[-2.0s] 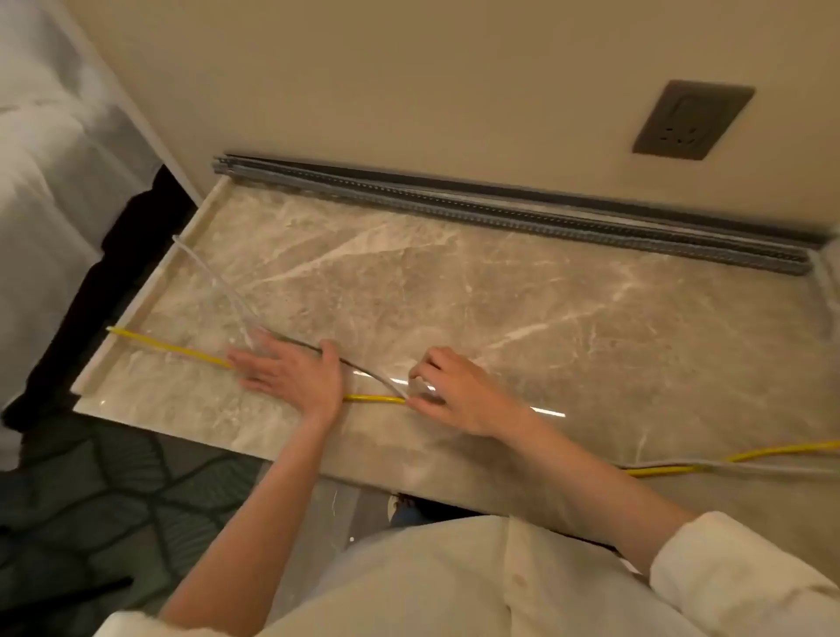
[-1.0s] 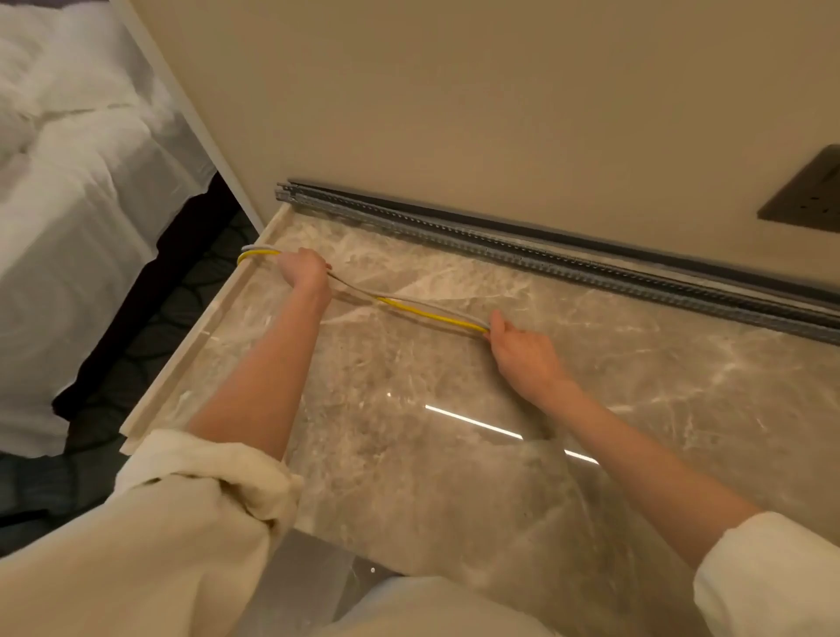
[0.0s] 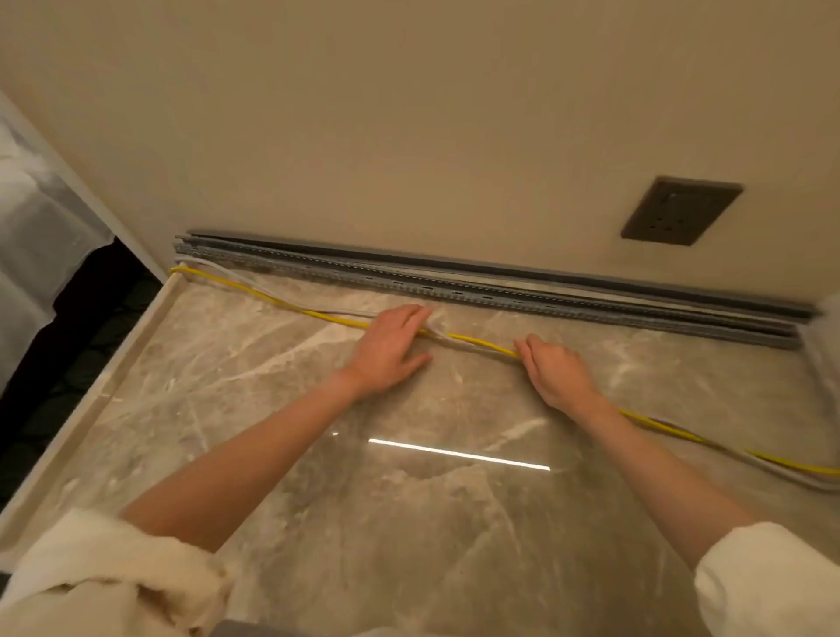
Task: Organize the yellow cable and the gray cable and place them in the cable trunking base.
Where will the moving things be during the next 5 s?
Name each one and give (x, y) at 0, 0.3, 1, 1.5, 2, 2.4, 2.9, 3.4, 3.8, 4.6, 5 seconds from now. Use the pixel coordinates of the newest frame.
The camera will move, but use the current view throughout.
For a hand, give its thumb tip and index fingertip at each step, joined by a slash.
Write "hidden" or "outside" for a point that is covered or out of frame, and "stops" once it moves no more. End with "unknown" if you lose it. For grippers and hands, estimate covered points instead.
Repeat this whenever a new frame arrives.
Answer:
yellow and gray cable bundle: (486, 345) (534, 368) (565, 292) (567, 300) (567, 305) (572, 308) (538, 305) (550, 309) stops
left hand: (428, 355)/(427, 306) (486, 363)/(485, 343) (504, 272)/(501, 268) (497, 291)/(497, 281) (508, 293)/(501, 291) (505, 321)/(504, 307) (622, 325)/(632, 304) (621, 323)/(650, 306) (616, 328)/(649, 311) (654, 339)/(685, 316) (647, 337)/(682, 317)
right hand: (517, 342)/(530, 354) (615, 369)/(623, 390) (692, 325)/(681, 304) (679, 314)/(679, 306) (675, 324)/(678, 312) (689, 334)/(682, 323) (731, 359)/(736, 326) (750, 348)/(750, 339) (771, 345)/(753, 326) (762, 375)/(756, 338) (754, 375)/(749, 339)

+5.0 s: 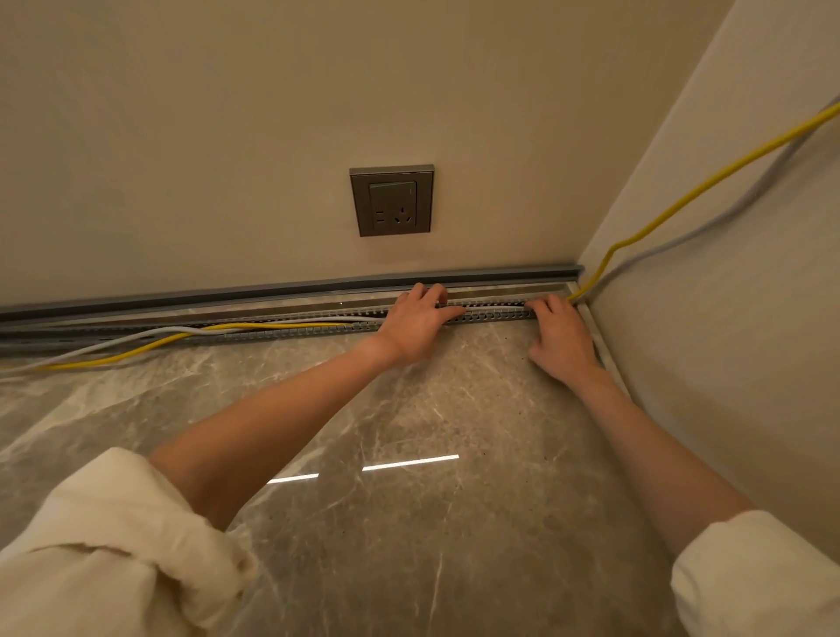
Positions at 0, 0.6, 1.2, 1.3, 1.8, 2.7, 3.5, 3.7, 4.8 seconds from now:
yellow and gray cable bundle: (339, 323) (339, 322) (338, 323) (334, 324) (312, 325) (262, 327) (255, 333) (254, 334) (210, 332)
left hand: (434, 327)/(462, 300) (434, 329)/(460, 301) (429, 335)/(456, 300) (417, 333)/(445, 298) (248, 339)/(256, 307) (38, 375)/(27, 366) outside/(0, 328) (2, 340)/outside outside
right hand: (536, 342)/(528, 307) (582, 331)/(569, 299) (554, 340)/(571, 288) (543, 342)/(561, 291) (382, 342)/(376, 299) (183, 346)/(172, 327) (191, 339)/(182, 324) (191, 345)/(184, 326) outside

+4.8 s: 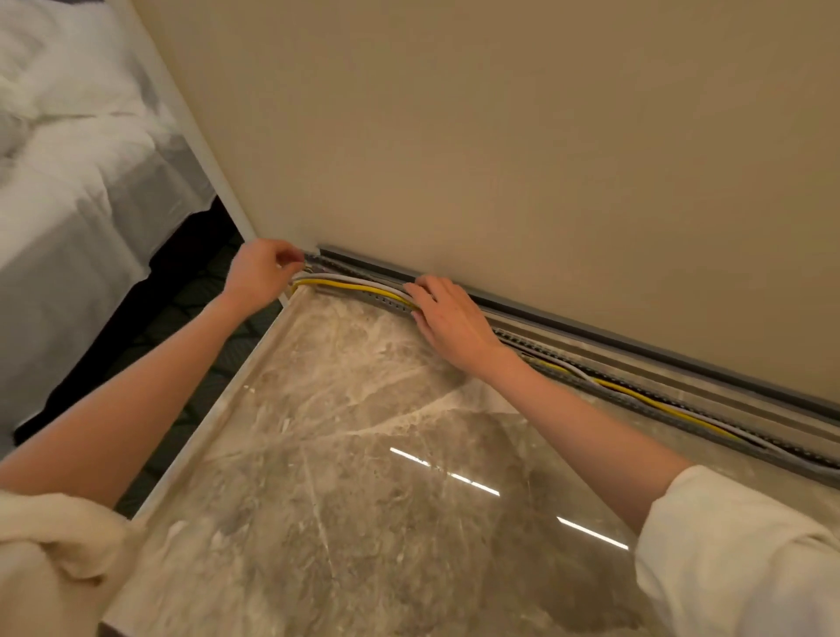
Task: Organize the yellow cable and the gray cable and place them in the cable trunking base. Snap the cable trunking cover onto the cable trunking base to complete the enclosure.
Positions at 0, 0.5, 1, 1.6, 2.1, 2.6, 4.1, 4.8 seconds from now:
yellow and gray cable bundle: (643, 397) (624, 385) (626, 383) (625, 383) (621, 384) (650, 403) outside outside
gray slotted cable trunking base: (591, 386) (591, 386) (573, 378) (570, 376) (571, 376) (588, 385) (709, 435) (709, 435)
gray cable trunking cover strip: (610, 341) (610, 341) (610, 341) (610, 341) (610, 341) (610, 341) (663, 357) (637, 352)
left hand: (299, 262)/(300, 260) (294, 285)/(293, 279) (280, 247)/(282, 252) (287, 243)/(288, 248) (308, 254)/(313, 257) (311, 271)/(320, 255) (716, 398)/(735, 386) (686, 379)/(706, 367)
right hand: (418, 308)/(411, 282) (410, 309)/(398, 283) (414, 309)/(401, 285) (422, 311)/(401, 285) (428, 315)/(402, 288) (448, 314)/(427, 286) outside outside

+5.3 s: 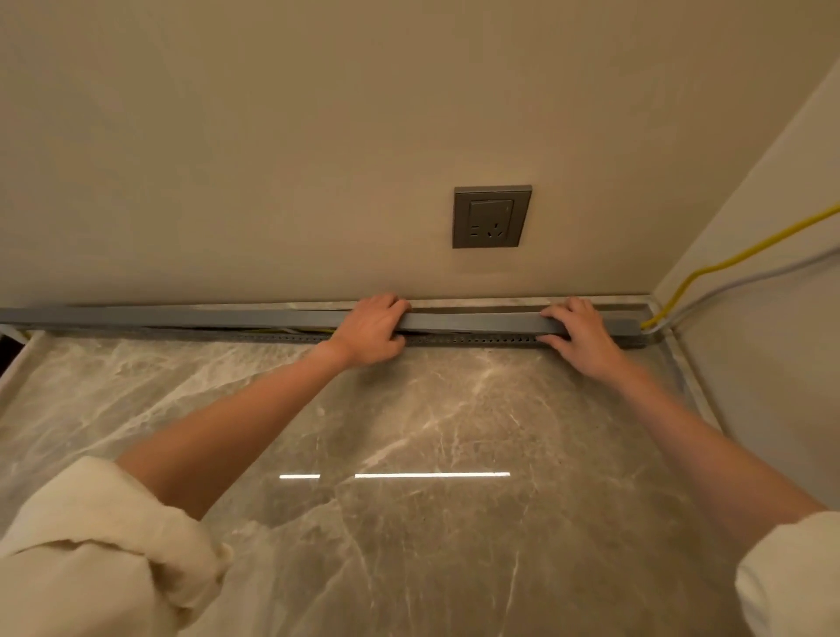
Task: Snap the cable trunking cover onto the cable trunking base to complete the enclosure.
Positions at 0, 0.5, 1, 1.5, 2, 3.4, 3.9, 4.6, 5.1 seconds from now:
yellow and gray cable bundle: (696, 282) (696, 282) (696, 282) (729, 293) (768, 265) (771, 218) (774, 212) (775, 230) (775, 230)
gray cable trunking cover strip: (348, 319) (340, 325) (330, 328) (330, 325) (332, 321) (343, 324) (346, 313) stops
left hand: (402, 336)/(404, 311) (492, 337)/(494, 314) (530, 342)/(527, 325) (518, 340)/(518, 321) (517, 340)/(513, 322) (560, 348)/(536, 337) (561, 326)/(538, 331) (539, 340)/(548, 314) (542, 337)/(551, 314)
right hand: (541, 339)/(540, 318) (575, 325)/(580, 312) (634, 341)/(648, 345) (663, 311)/(642, 324) (694, 309)/(658, 324) (688, 314)/(658, 335) (669, 324)/(660, 325) (658, 341)/(651, 329) (653, 337)/(653, 331)

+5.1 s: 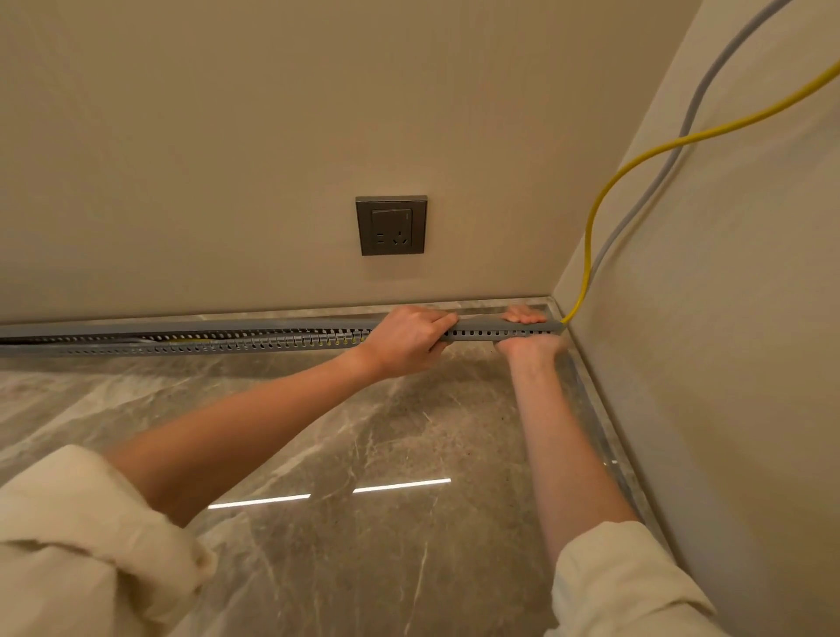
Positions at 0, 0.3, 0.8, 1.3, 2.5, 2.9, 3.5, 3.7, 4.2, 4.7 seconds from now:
gray slotted cable trunking base: (269, 344) (265, 353) (265, 357) (243, 367) (198, 375) (176, 373) (187, 373) (190, 374) (176, 371) (151, 366)
gray cable trunking cover strip: (262, 324) (262, 335) (262, 341) (235, 351) (198, 358) (177, 355) (185, 355) (189, 356) (177, 356) (153, 356)
left hand: (445, 336)/(454, 314) (456, 345)/(447, 342) (448, 351)/(445, 335) (315, 370)/(316, 330) outside outside outside outside outside outside
right hand: (546, 332)/(540, 326) (554, 349)/(546, 338) (536, 328)/(525, 342) (475, 347)/(519, 360) outside outside outside outside outside outside

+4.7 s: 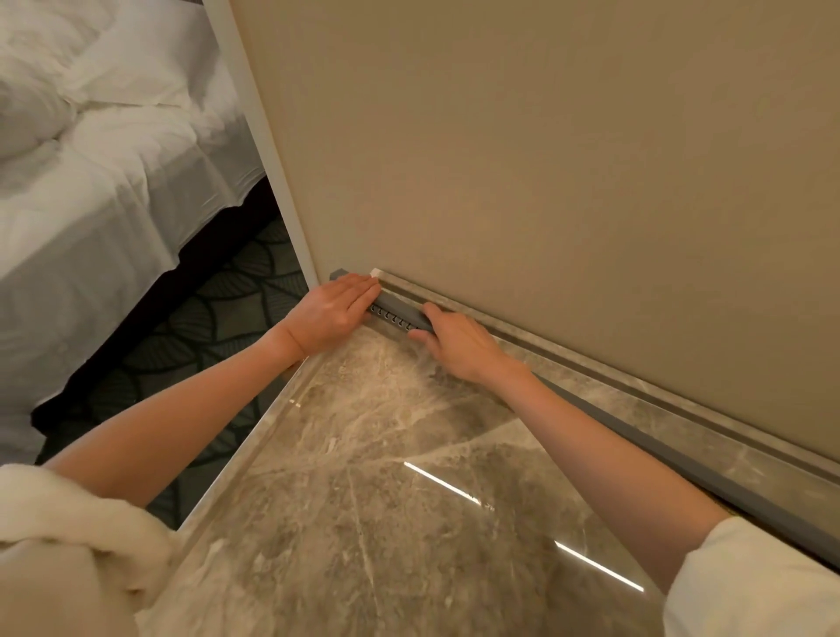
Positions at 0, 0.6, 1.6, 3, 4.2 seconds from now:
gray slotted cable trunking base: (630, 449) (626, 465) (620, 475) (716, 481) (745, 450)
gray cable trunking cover strip: (637, 439) (633, 454) (625, 459) (718, 496) (738, 465)
left hand: (359, 305)/(369, 285) (356, 325)/(364, 303) (377, 287)/(344, 314) (499, 381)/(499, 352) (620, 403)/(619, 385)
right hand: (410, 331)/(425, 327) (403, 319)/(399, 356) (405, 312)/(407, 337) (593, 421)/(592, 389) outside

